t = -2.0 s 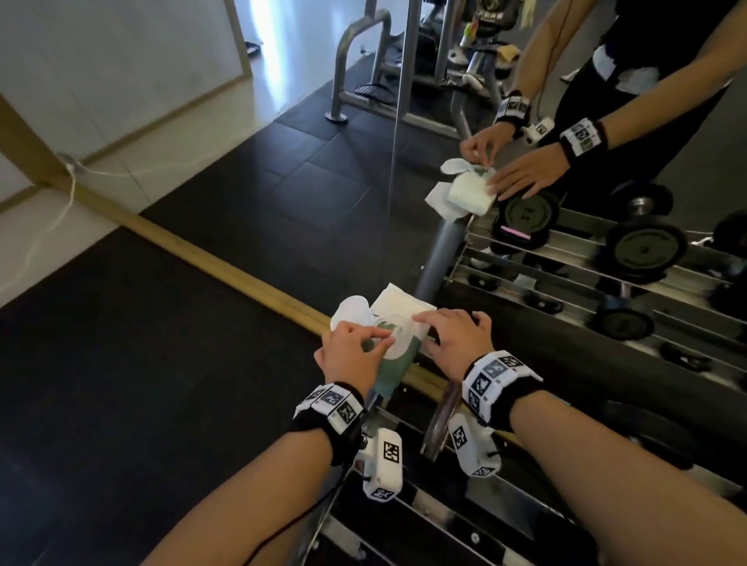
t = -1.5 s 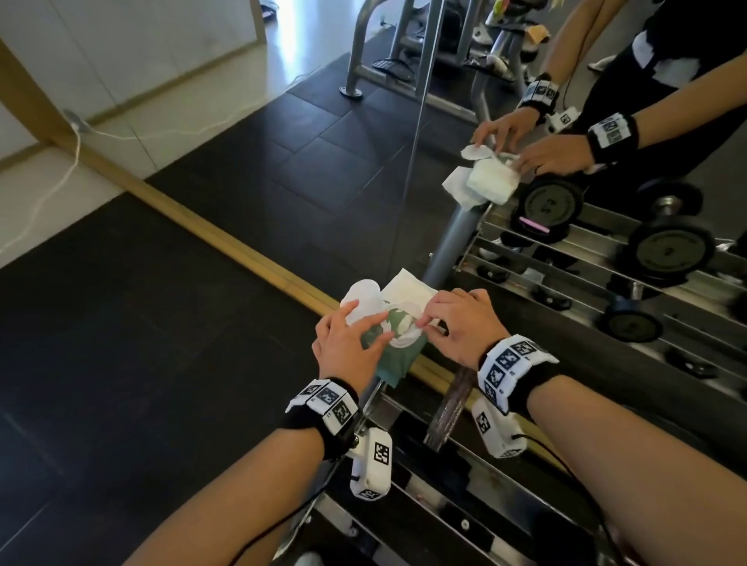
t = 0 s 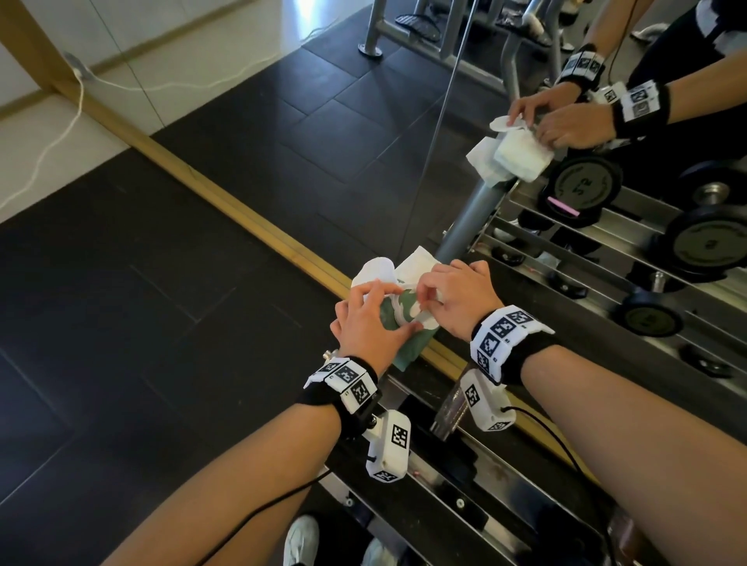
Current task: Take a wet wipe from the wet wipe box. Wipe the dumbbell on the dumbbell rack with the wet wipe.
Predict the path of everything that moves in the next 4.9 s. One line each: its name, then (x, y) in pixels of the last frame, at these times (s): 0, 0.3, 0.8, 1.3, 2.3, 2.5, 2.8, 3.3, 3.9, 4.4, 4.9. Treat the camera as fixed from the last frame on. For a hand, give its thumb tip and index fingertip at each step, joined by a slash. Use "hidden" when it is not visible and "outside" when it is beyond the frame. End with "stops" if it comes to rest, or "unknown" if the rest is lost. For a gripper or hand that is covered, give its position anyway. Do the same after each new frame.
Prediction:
white wet wipe: hidden hidden (411, 305) (418, 308) (487, 292) (506, 314) (516, 393) (486, 448) (480, 465) (487, 464) (542, 381)
left hand: (420, 325)/(399, 294) (420, 325)/(401, 295) (421, 328)/(400, 294) (422, 325)/(402, 295) (410, 315)/(403, 296) (407, 291)/(415, 292) (488, 352)/(488, 332) (478, 406)/(471, 409) (438, 402)/(452, 386) (435, 406)/(443, 387) (438, 429)/(426, 396)
right hand: (423, 301)/(421, 305) (412, 300)/(425, 307) (420, 305)/(415, 306) (429, 307)/(427, 306) (513, 252)/(517, 257) (544, 270)/(545, 276) (560, 349)/(568, 358) (526, 433)/(541, 454) (492, 468)/(529, 483) (515, 449)/(498, 399) (565, 377)/(529, 345)

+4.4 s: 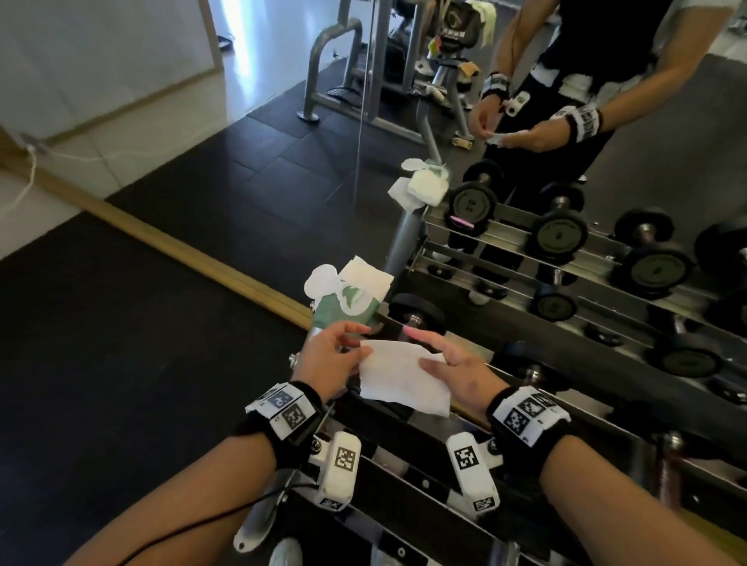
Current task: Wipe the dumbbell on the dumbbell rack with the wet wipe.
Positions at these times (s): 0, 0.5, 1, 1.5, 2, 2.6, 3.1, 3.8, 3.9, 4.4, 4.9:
white wet wipe: (404, 376) (437, 324) (408, 341) (402, 357) (386, 319) (395, 335) (398, 328) (394, 351) (388, 366) (396, 360) (403, 354)
left hand: (368, 348)/(370, 332) (376, 373)/(367, 353) (381, 382)/(371, 365) (379, 386)/(370, 370) (375, 388)/(363, 368) (375, 389)/(363, 368) (376, 390)/(350, 367) (376, 390)/(356, 371) stops
right hand: (419, 361)/(404, 331) (450, 318)/(425, 302) (436, 390)/(424, 373) (418, 378)/(389, 367) (414, 331)/(383, 318) (412, 354)/(383, 337) (417, 349)/(394, 333) (420, 386)/(385, 361) (416, 398)/(377, 385) unknown

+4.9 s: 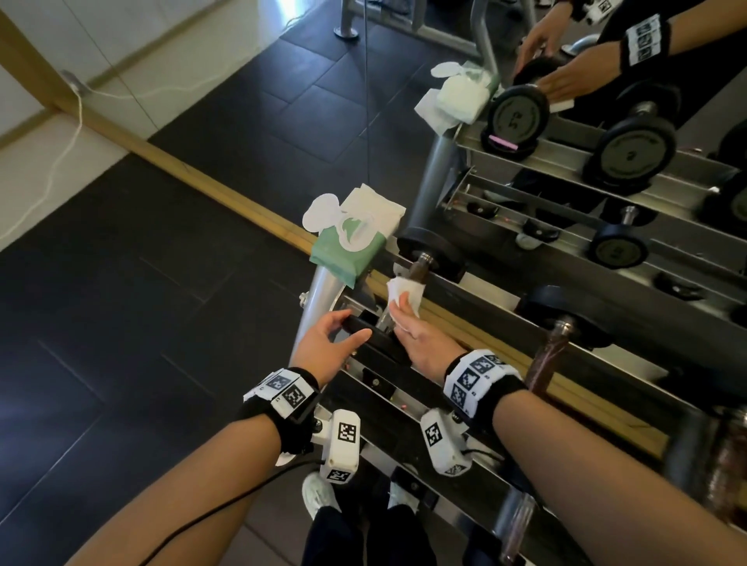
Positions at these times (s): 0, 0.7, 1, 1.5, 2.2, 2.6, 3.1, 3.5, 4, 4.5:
white wet wipe: (405, 295) (412, 295) (423, 283) (409, 302) (424, 330) (403, 259) (394, 314) (437, 305) (398, 287) (373, 277)
left hand: (367, 333)/(352, 313) (368, 331)/(355, 312) (366, 331)/(354, 312) (368, 333)/(358, 314) (369, 333)/(353, 313) (366, 331)/(349, 310) (370, 334)/(352, 310) (423, 307)/(405, 257) (395, 284)/(398, 286) (364, 259)/(388, 223)
right hand: (398, 332)/(395, 304) (401, 318)/(402, 292) (406, 299)/(420, 270) (404, 311)/(408, 284) (425, 304)/(412, 302) (413, 242)/(400, 241) (412, 322)/(397, 316) (433, 279)/(440, 276) (422, 265)/(434, 243) (408, 326)/(409, 307)

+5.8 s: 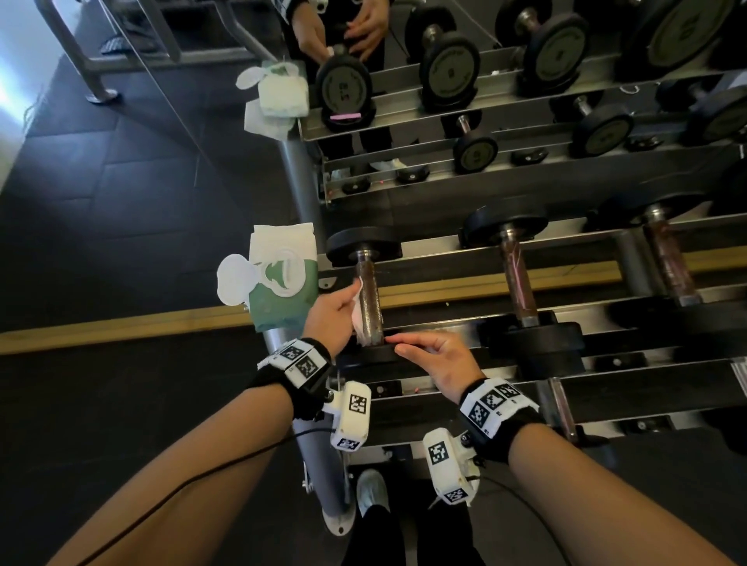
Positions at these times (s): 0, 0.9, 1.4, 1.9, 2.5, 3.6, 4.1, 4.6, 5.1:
white wet wipe: (357, 309) (349, 310) (349, 307) (354, 313) (355, 307) (387, 313) (501, 309) (536, 291) (523, 297)
left hand: (357, 299)/(366, 283) (338, 305)/(350, 290) (353, 293)/(357, 280) (351, 305)/(358, 289) (352, 297)/(365, 276) (367, 302)/(384, 269) (471, 309)/(487, 279) (525, 286)/(517, 280) (504, 281)/(525, 246)
right hand: (396, 350)/(388, 337) (397, 351)/(388, 339) (399, 351)/(388, 338) (401, 351)/(390, 339) (401, 351)/(390, 339) (417, 319)/(419, 279) (524, 269)/(528, 273) (566, 262)/(570, 261) (547, 281)/(550, 273)

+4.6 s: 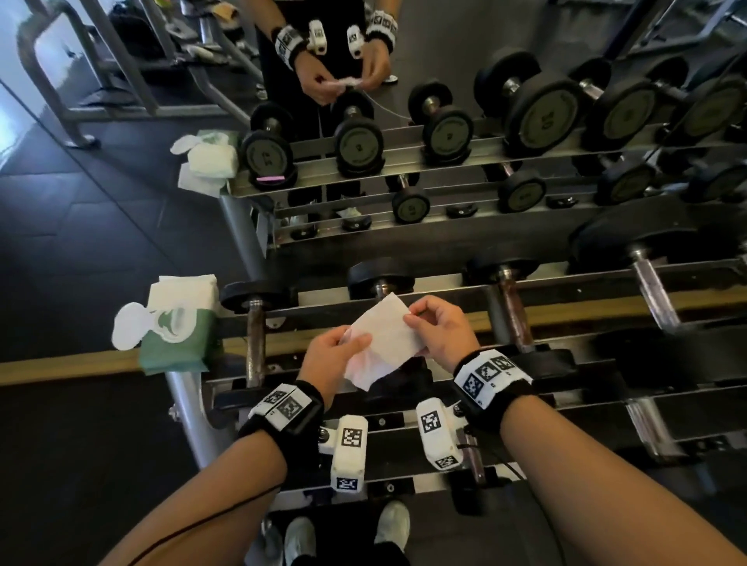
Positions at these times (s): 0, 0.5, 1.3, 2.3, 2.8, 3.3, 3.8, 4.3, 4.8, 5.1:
white wet wipe: (381, 341) (371, 346) (384, 319) (376, 359) (416, 336) (403, 316) (400, 327) (401, 337) (402, 344) (395, 315)
left hand: (369, 337)/(369, 331) (353, 332)/(366, 303) (374, 333)/(390, 305) (378, 345)/(394, 324) (394, 342)/(428, 323) (369, 332)/(402, 328) (384, 350)/(407, 341) (368, 359)/(409, 353) (369, 366)/(411, 353) (374, 346)/(400, 326)
right hand: (405, 317)/(406, 316) (398, 332)/(400, 325) (413, 369)/(416, 362) (416, 375)/(420, 362) (418, 379)/(427, 363) stops

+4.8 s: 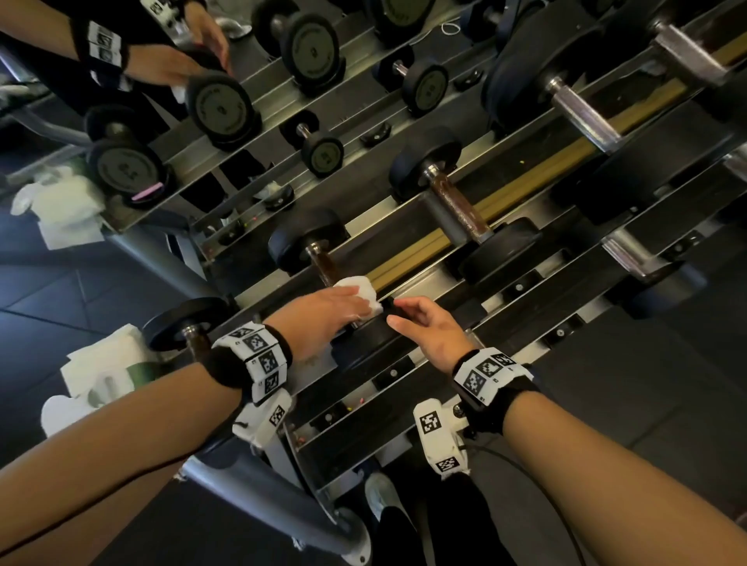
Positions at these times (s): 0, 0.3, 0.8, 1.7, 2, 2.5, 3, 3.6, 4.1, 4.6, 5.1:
white wet wipe: (358, 296) (336, 270) (322, 339) (308, 306) (331, 314) (333, 320) (338, 314) (327, 308) (318, 319) (323, 305) (305, 297)
left hand: (336, 335)/(371, 300) (330, 313)/(347, 279) (314, 322)/(330, 324) (291, 287)/(292, 265) (318, 312)/(318, 279) (318, 315)/(324, 289) (318, 309)/(327, 286) (310, 300)/(314, 274) (304, 319)/(303, 288) (317, 308)/(323, 277) (292, 291)/(300, 263)
right hand: (389, 321)/(392, 302) (391, 321)/(393, 302) (377, 322)/(383, 301) (373, 329)/(385, 299) stops

